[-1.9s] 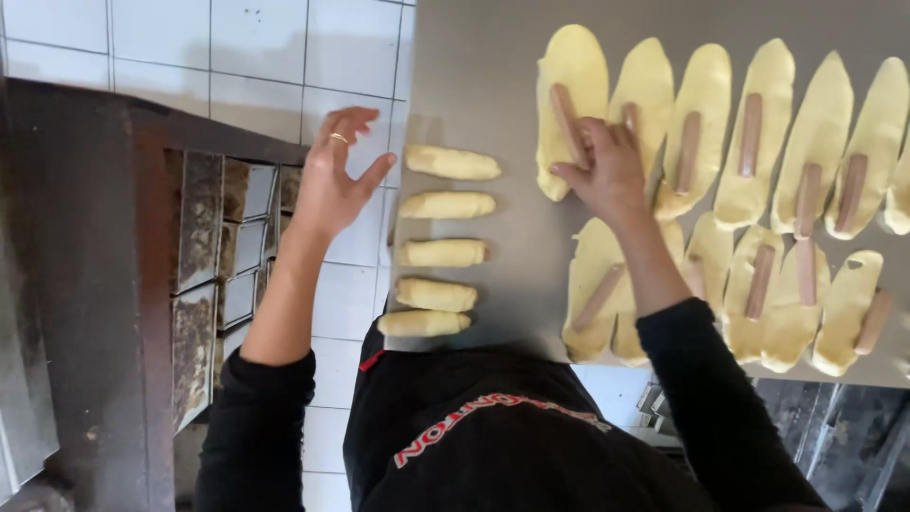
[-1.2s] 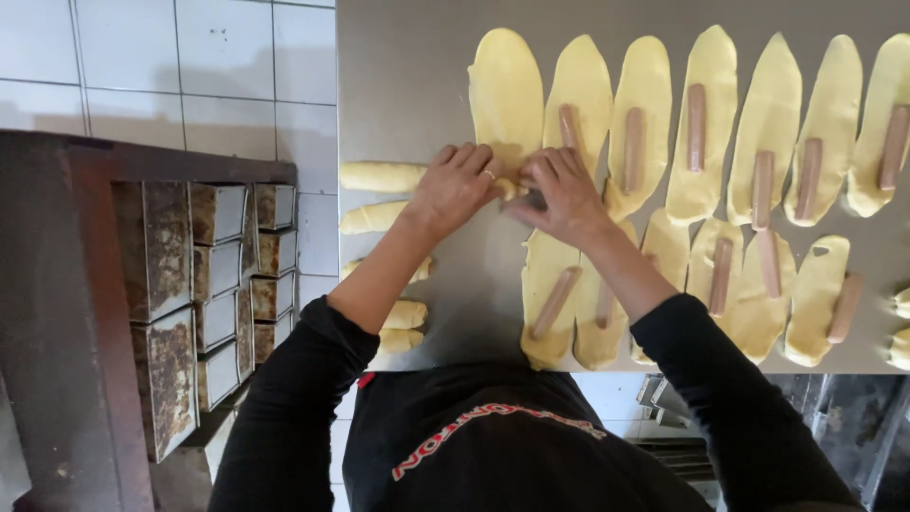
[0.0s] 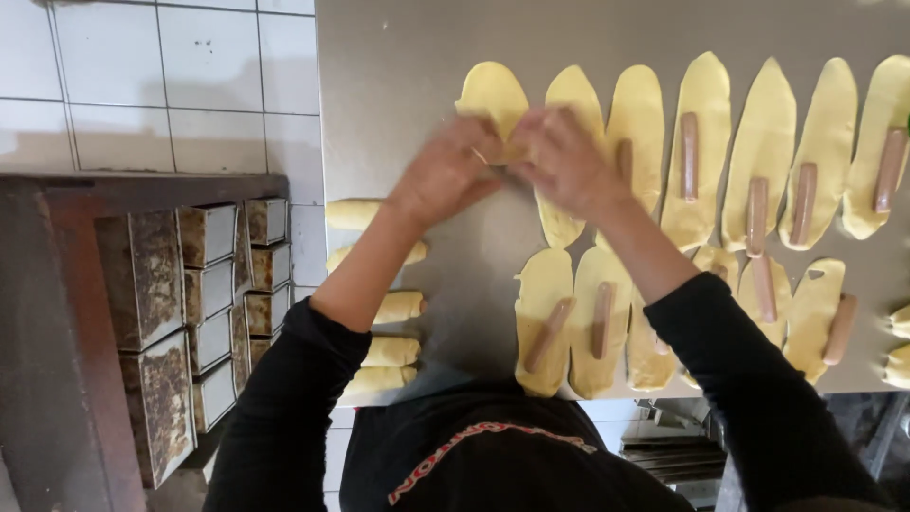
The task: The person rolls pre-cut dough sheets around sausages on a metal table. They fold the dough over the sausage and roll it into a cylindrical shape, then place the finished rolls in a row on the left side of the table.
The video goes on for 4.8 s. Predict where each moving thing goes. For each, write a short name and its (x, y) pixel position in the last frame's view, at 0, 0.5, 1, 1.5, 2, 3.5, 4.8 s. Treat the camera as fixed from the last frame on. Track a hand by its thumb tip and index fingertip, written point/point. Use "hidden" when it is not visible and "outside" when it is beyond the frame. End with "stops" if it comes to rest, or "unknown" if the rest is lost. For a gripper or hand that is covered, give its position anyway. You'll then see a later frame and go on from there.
yellow dough sheet: (493, 111) (493, 110) (491, 101) (494, 76) (491, 66) (447, 420) (447, 420)
pink sausage: (547, 336) (547, 336) (547, 336) (547, 336) (547, 336) (543, 381) (540, 373)
left hand: (500, 182)/(502, 150) (487, 138)/(477, 113) (487, 127)/(483, 113) (491, 100)/(476, 62) (419, 183)/(388, 131) (536, 419)/(539, 383) (524, 327)/(515, 330)
right hand: (511, 164)/(513, 138) (516, 130)/(518, 132) (505, 135)/(506, 114) (522, 79)/(523, 58) (513, 55)/(503, 28) (566, 400)/(560, 386) (573, 384)/(577, 372)

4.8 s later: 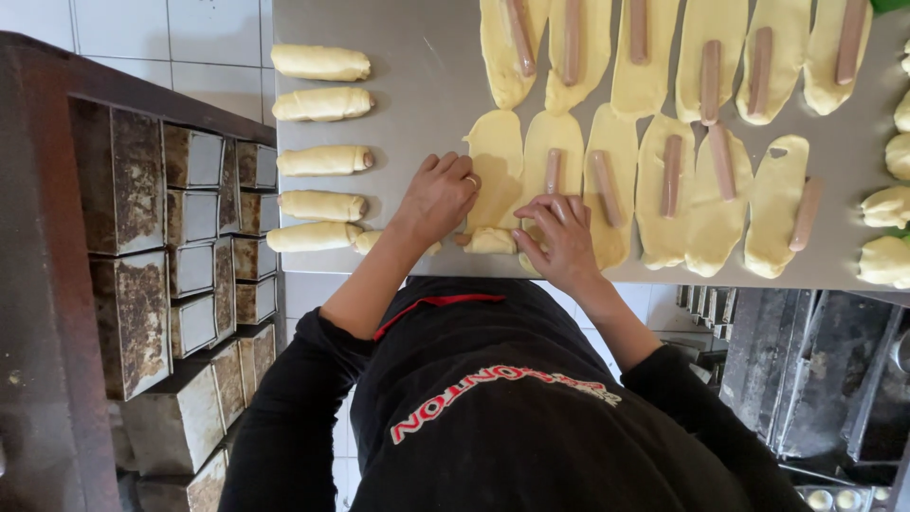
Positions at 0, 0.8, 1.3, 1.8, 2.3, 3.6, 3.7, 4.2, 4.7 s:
yellow dough sheet: (493, 185) (488, 183) (488, 183) (492, 183) (494, 172) (499, 148) (501, 147) (503, 137) (512, 119)
left hand: (474, 190)/(464, 192) (340, 201)/(346, 193) (198, 247)/(231, 260) (480, 247)/(477, 236) (482, 234)/(477, 224) (502, 201)/(496, 170) (500, 181)/(499, 158) (488, 153)/(479, 120) (504, 165)/(509, 99)
right hand: (516, 232)/(518, 217) (521, 229)/(521, 222) (507, 230)/(507, 221) (493, 247)/(494, 228) (490, 241)/(492, 228) (506, 200)/(509, 173) (513, 191)/(508, 177) (533, 139)/(526, 113) (515, 134)/(512, 105)

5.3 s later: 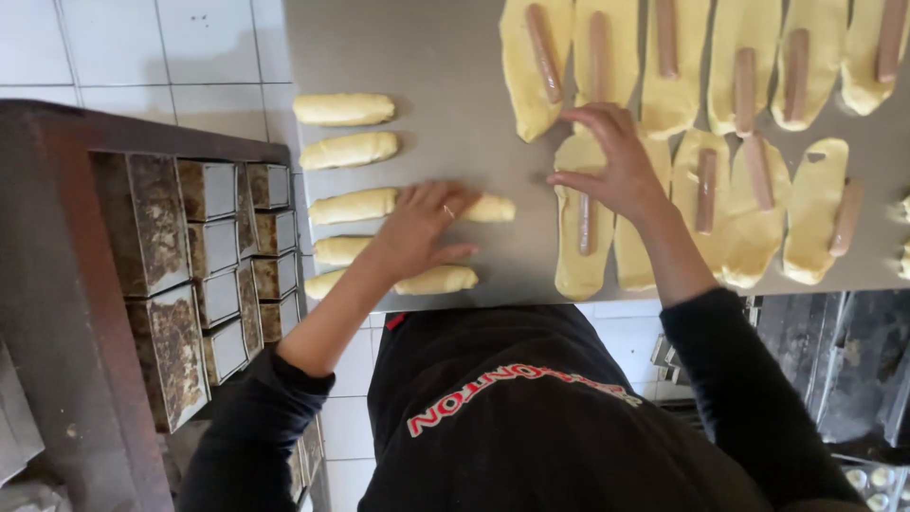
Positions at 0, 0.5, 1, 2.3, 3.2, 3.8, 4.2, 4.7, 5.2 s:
yellow dough sheet: (476, 208) (460, 200) (442, 240) stops
yellow dough sheet: (536, 55) (536, 55) (536, 55) (539, 18) outside outside outside outside outside
pink sausage: (543, 53) (543, 53) (543, 53) (536, 88) hidden hidden hidden hidden hidden
left hand: (475, 253)/(476, 199) (442, 233)/(440, 189) (419, 258)/(394, 245) (537, 103)/(542, 74) outside (540, 3)/outside outside outside outside
right hand: (549, 183)/(563, 119) (491, 211)/(484, 191) (477, 246)/(463, 221) (533, 107)/(538, 78) outside (572, 10)/(564, 8) outside outside outside

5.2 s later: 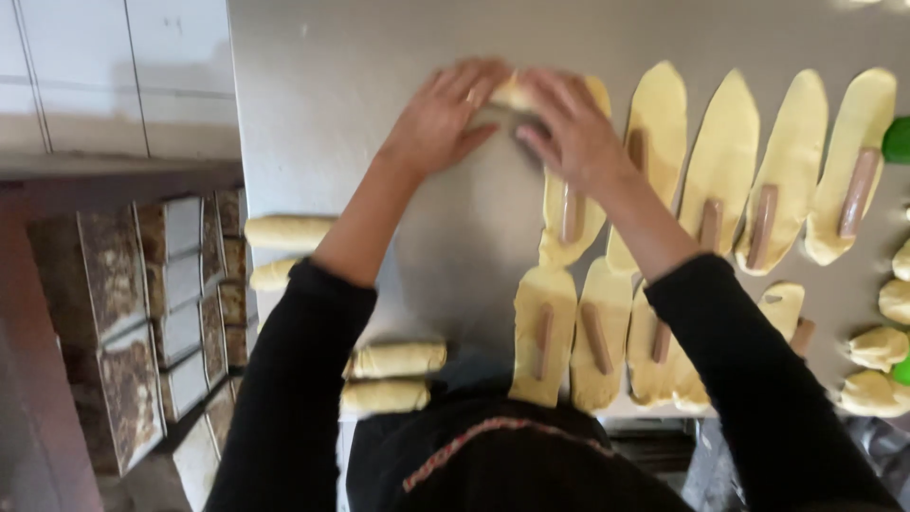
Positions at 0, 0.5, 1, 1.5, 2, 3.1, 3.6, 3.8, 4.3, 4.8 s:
yellow dough sheet: (512, 92) (390, 337) (402, 338) stops
yellow dough sheet: (542, 336) (542, 336) (542, 336) (542, 328) (542, 322) (552, 321) (549, 310) (549, 308) (552, 293) (557, 287)
pink sausage: (543, 338) (543, 338) (556, 346) (538, 407) hidden hidden hidden hidden hidden hidden
left hand: (494, 124)/(506, 71) (374, 357)/(375, 326) (469, 418)/(479, 388) (532, 417)/(526, 403) (528, 414)/(540, 399) (553, 369)/(552, 344) (541, 342)/(541, 325) (555, 357)/(546, 331) (537, 305)/(530, 281) (543, 295)/(540, 280)
right hand: (518, 127)/(516, 78) (409, 354)/(395, 329) (550, 380)/(569, 358) (540, 433)/(549, 416) (541, 417)/(539, 409) (566, 366)/(577, 343) (574, 339)/(569, 322) (558, 344)/(567, 322) (579, 302)/(574, 285) (577, 300)/(568, 276)

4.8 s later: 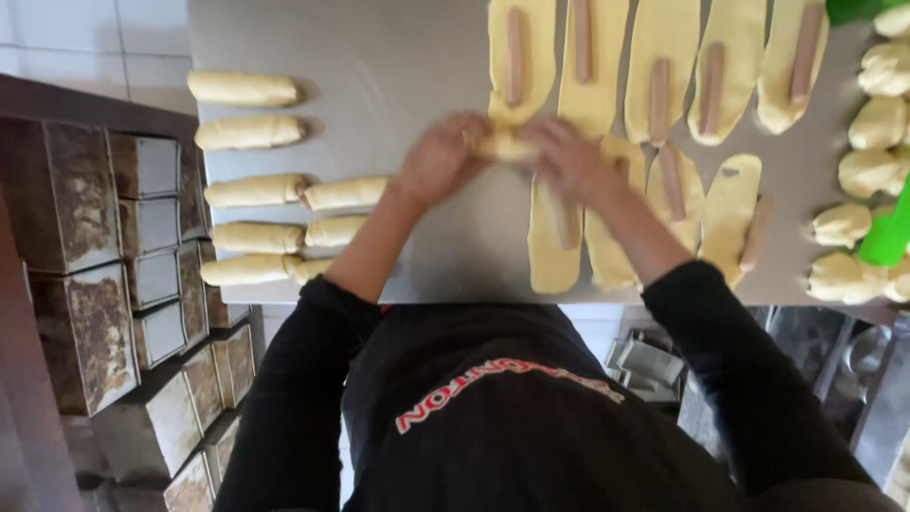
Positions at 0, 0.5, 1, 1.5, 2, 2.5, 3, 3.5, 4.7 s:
yellow dough sheet: (505, 145) (503, 224) (338, 158) (350, 122) stops
yellow dough sheet: (522, 48) (522, 48) (522, 48) (522, 48) (523, 38) (524, 15) (524, 8) (524, 10) outside
pink sausage: (513, 57) (513, 57) (513, 57) (532, 50) (513, 131) hidden hidden hidden hidden
left hand: (493, 158)/(487, 137) (488, 226)/(498, 200) (339, 177)/(329, 159) (388, 140)/(381, 94) (506, 121)/(506, 102) (515, 101)/(521, 66) (529, 61)/(521, 59) (523, 83)/(527, 55) outside
right hand: (527, 162)/(517, 137) (519, 243)/(506, 207) (371, 173)/(352, 142) (534, 73)/(537, 46) (507, 137)/(518, 107) (519, 92)/(523, 72) (524, 82)/(530, 64) (528, 80)/(532, 47) outside

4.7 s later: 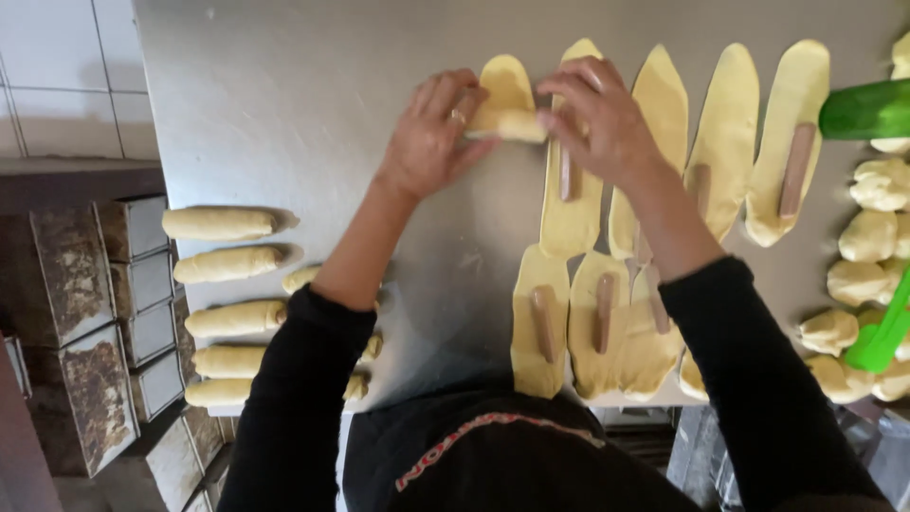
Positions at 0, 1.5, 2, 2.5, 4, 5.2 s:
yellow dough sheet: (304, 279) (304, 279) (304, 279) (304, 279) (392, 428) (309, 328)
yellow dough sheet: (505, 105) (512, 60) (402, 197) (351, 245) stops
left hand: (502, 137)/(485, 93) (489, 80)/(464, 8) (381, 210)/(379, 173) (347, 240)/(328, 186) (415, 470)/(382, 399) (418, 356)/(412, 319)
right hand: (543, 112)/(543, 90) (550, 65)/(553, 5) (435, 221)/(423, 190) (411, 244)/(415, 177) (404, 481)/(416, 439) (553, 361)/(566, 339)

